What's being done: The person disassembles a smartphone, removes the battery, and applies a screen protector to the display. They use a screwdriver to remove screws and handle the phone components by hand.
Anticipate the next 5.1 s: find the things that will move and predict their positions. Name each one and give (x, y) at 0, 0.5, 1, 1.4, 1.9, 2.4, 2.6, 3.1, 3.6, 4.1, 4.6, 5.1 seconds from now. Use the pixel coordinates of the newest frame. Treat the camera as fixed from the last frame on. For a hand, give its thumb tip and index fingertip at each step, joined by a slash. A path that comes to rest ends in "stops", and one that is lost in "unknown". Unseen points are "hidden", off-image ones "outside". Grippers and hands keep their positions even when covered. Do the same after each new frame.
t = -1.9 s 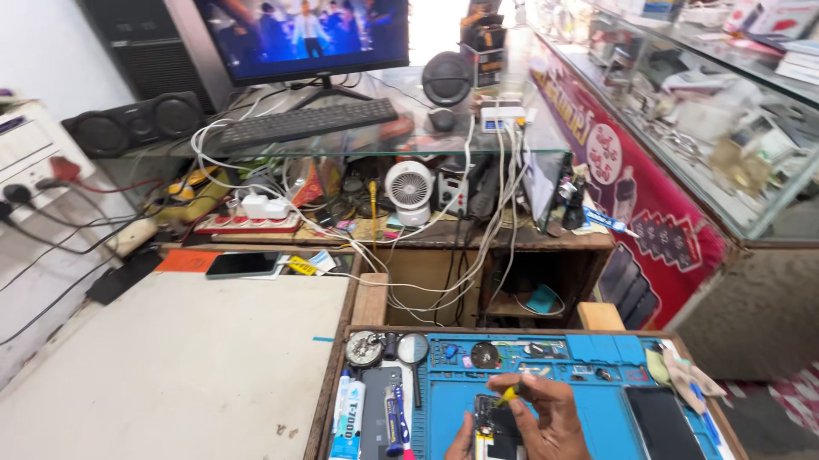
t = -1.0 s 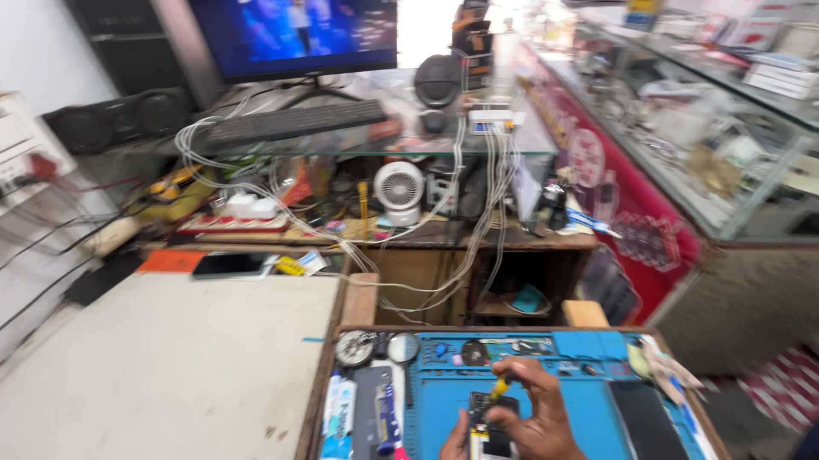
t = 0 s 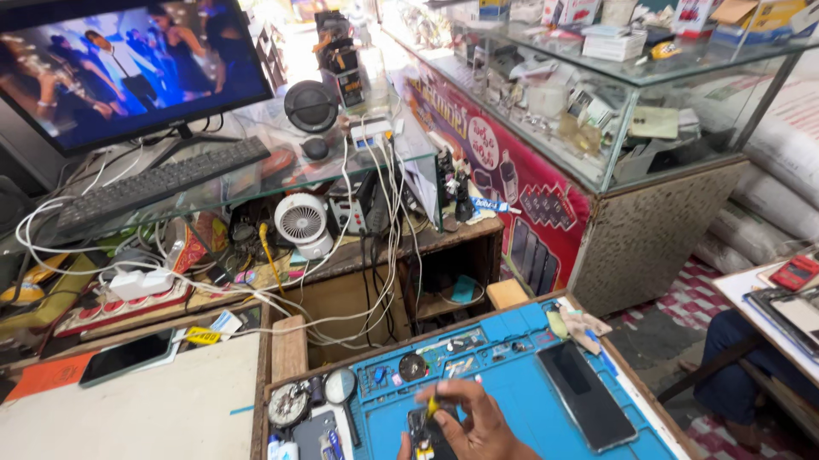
yellow and black screwdriver: (431, 406) (443, 398) (453, 398) (453, 400) (512, 387) (520, 400) stops
opened smartphone body: (433, 442) outside outside outside outside outside outside outside outside outside outside (424, 458)
black plastic phone midframe: (431, 436) outside outside outside outside outside outside outside outside outside (433, 459) (418, 447)
left hand: (398, 421)/(427, 405) (408, 439)/(450, 426) (407, 438)/(449, 414) (408, 437)/(450, 412) (399, 433)/(445, 409) (407, 434)/(441, 408) (410, 437)/(450, 421) (411, 437)/(430, 402) (416, 440)/(435, 407) (405, 435)/(426, 404) (395, 438)/(415, 405) (381, 440)/(398, 404)
right hand: (434, 420)/(443, 386) (444, 411)/(457, 379) (450, 410)/(468, 381) (451, 413)/(468, 385) (503, 396)/(491, 362) (444, 436)/(443, 422) (433, 433)/(434, 420) (428, 435)/(435, 425) (434, 439)/(440, 428) (464, 408)/(471, 397) (460, 408)/(463, 398) outside

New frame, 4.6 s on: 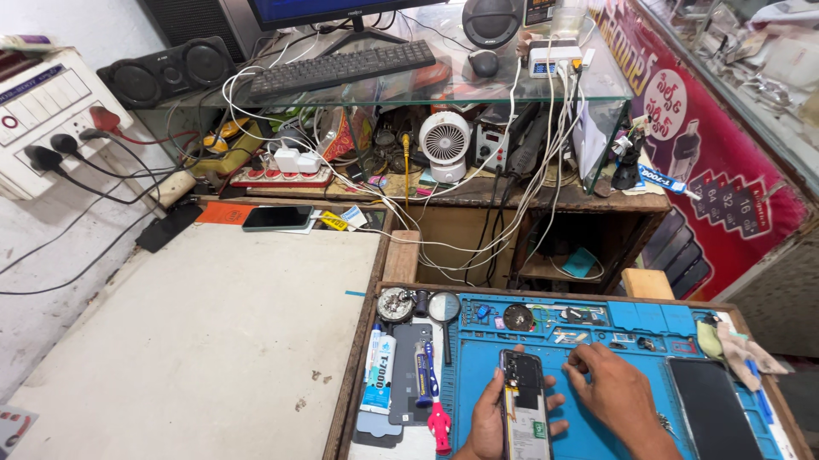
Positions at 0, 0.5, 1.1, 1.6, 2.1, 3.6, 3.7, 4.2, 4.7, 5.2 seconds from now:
opened smartphone body: (526, 417) (515, 399) (518, 391) (529, 403) (537, 408) (544, 443) (545, 449) (536, 421) (527, 409) (531, 408)
black plastic phone midframe: (525, 404) (512, 387) (516, 380) (527, 393) (537, 401) (544, 434) (546, 440) (529, 423) (525, 406) (507, 414)
phone battery with yellow edge: (529, 434) (520, 418) (526, 405) (529, 420) hidden outside outside (541, 436) (536, 428) (536, 421)
left hand: (493, 370)/(519, 349) (478, 366)/(502, 342) (484, 354)/(508, 334) (494, 363)/(524, 345) (524, 384)/(544, 378) (516, 390)/(563, 410) (518, 389)/(566, 409) (505, 377)/(522, 353) (487, 376)/(512, 346) (457, 375)/(511, 345)
right hand: (568, 371)/(573, 363) outside/(545, 453) (558, 442)/(546, 431) (549, 429)/(552, 412) (533, 356)/(550, 365) (560, 363)/(571, 379) (557, 362)/(571, 381) (536, 450)/(565, 384) outside/(564, 393) outside/(527, 450)

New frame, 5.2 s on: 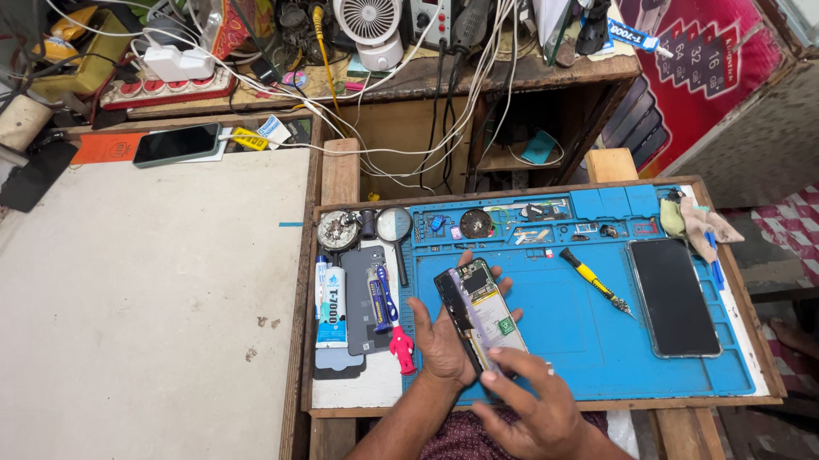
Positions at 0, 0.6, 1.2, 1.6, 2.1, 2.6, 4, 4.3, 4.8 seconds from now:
opened smartphone body: (490, 322) (489, 333) (496, 334) (500, 338) (492, 353) (504, 339) (508, 333) (496, 310) (484, 291)
black plastic phone midframe: (466, 330) (458, 352) (458, 354) (463, 356) (453, 359) (465, 331) (472, 332) (462, 301) (448, 281)
phone battery with yellow edge: (496, 332) (492, 350) (500, 346) (503, 351) (497, 362) (507, 346) (502, 357) (497, 342) (490, 323)
left hand: (406, 301)/(466, 255) (420, 321)/(479, 258) (417, 317)/(484, 260) (425, 319)/(493, 263) (422, 317)/(486, 272) (437, 310)/(502, 277) (449, 308)/(510, 277) (453, 289)/(495, 263) (464, 264)/(490, 249)
right hand: (472, 404)/(488, 369) (484, 318)/(485, 306) (510, 309)/(510, 295) (511, 315)/(513, 304) (504, 325)/(507, 310) (523, 329)/(528, 316) (501, 337)/(500, 325) (502, 329)/(508, 324) (502, 305)/(498, 309)

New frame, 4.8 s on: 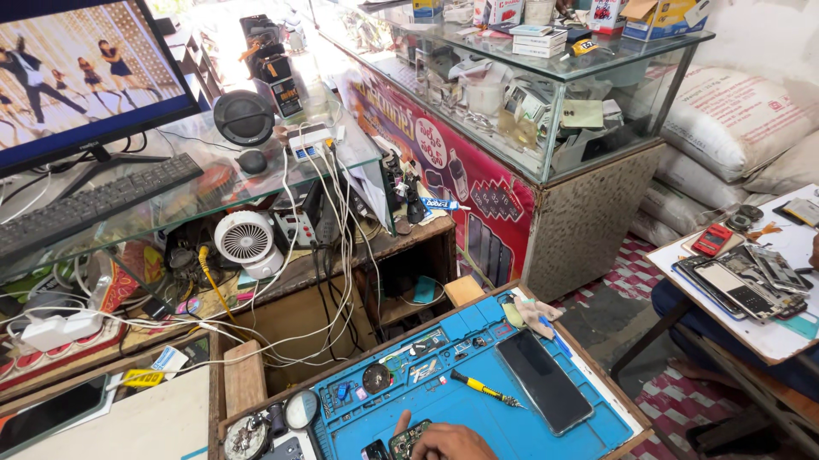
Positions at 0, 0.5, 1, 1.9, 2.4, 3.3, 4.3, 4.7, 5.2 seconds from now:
opened smartphone body: (413, 447) (408, 458) outside (508, 392) (504, 401) outside outside outside outside
black plastic phone midframe: (376, 452) outside outside (396, 432) (421, 395) (410, 409) stops
phone battery with yellow edge: outside outside outside (508, 402) (504, 410) outside outside outside outside
left hand: (383, 427)/(407, 401) (360, 438)/(370, 407) outside/(376, 409) (402, 406)/(412, 374) (438, 376)/(440, 352) (364, 458)/(427, 432) (346, 458)/(398, 417) outside/(391, 419) outside/(395, 420)
right hand: (424, 455)/(423, 459) (445, 455)/(432, 431) outside/(439, 430) (523, 392)/(518, 374) (517, 398)/(513, 382) (424, 448)/(423, 433) outside/(419, 446) outside/(420, 459) outside/(421, 458)

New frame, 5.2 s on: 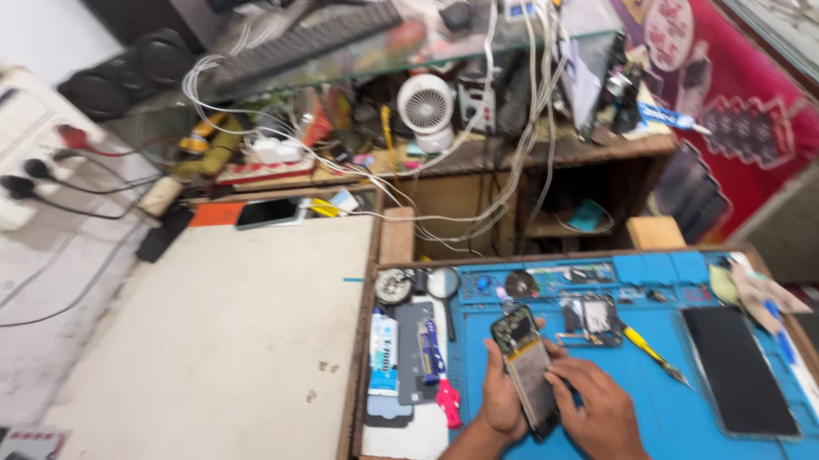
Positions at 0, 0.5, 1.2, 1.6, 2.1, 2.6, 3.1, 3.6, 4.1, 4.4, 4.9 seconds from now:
opened smartphone body: (529, 372) (535, 380) (524, 373) (527, 376) (535, 371) (534, 377) (536, 385) (544, 385) stops
phone battery with yellow edge: (534, 382) (537, 395) (581, 375) (592, 371) (585, 349) stops
left hand: (484, 341)/(539, 324) (489, 346)/(548, 338) (480, 344)/(539, 328) (470, 339)/(540, 327) (484, 341)/(551, 327) (483, 345)/(551, 332) (492, 347)/(556, 338) (498, 353)/(562, 345) (506, 353)/(574, 377) (501, 349)/(564, 345) (504, 346)/(563, 341)
right hand: (551, 379)/(555, 367) (575, 377)/(575, 377) (590, 386)/(612, 355) (610, 375)/(623, 349) (522, 397)/(530, 381) (533, 372)/(535, 358) (534, 371)/(529, 359) (538, 372)/(538, 360) (549, 378)/(553, 368) (545, 376)/(547, 359) (542, 377)/(537, 357)

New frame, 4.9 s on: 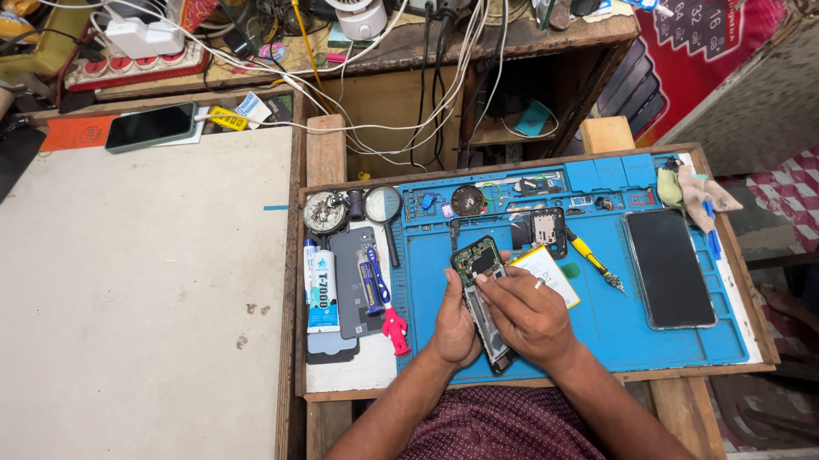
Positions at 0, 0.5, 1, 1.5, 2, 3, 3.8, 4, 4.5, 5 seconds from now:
opened smartphone body: (488, 304) (481, 303) (464, 294) (467, 292) (472, 291) (481, 298) (474, 291) (489, 293) (495, 300) (495, 296)
phone battery with yellow edge: (545, 279) (545, 279) (547, 285) (514, 304) (481, 310) (482, 311) (472, 298) (481, 301) (486, 309) (492, 305)
left hand: (444, 268)/(506, 258) (437, 270)/(500, 257) (404, 267)/(476, 241) (411, 266)/(484, 241) (462, 280)/(491, 245) (504, 289)/(497, 271) (488, 277)/(492, 263) (499, 293)/(506, 261) (510, 299)/(512, 262) (507, 304)/(488, 249)
right hand: (484, 298)/(479, 279) (495, 303)/(483, 278) (529, 305)/(564, 257) (543, 302)/(551, 293) (510, 309)/(497, 297) (520, 309)/(520, 292) (512, 322)/(516, 297) (520, 312)/(527, 290) (512, 290)/(505, 266) (507, 341)/(508, 279)

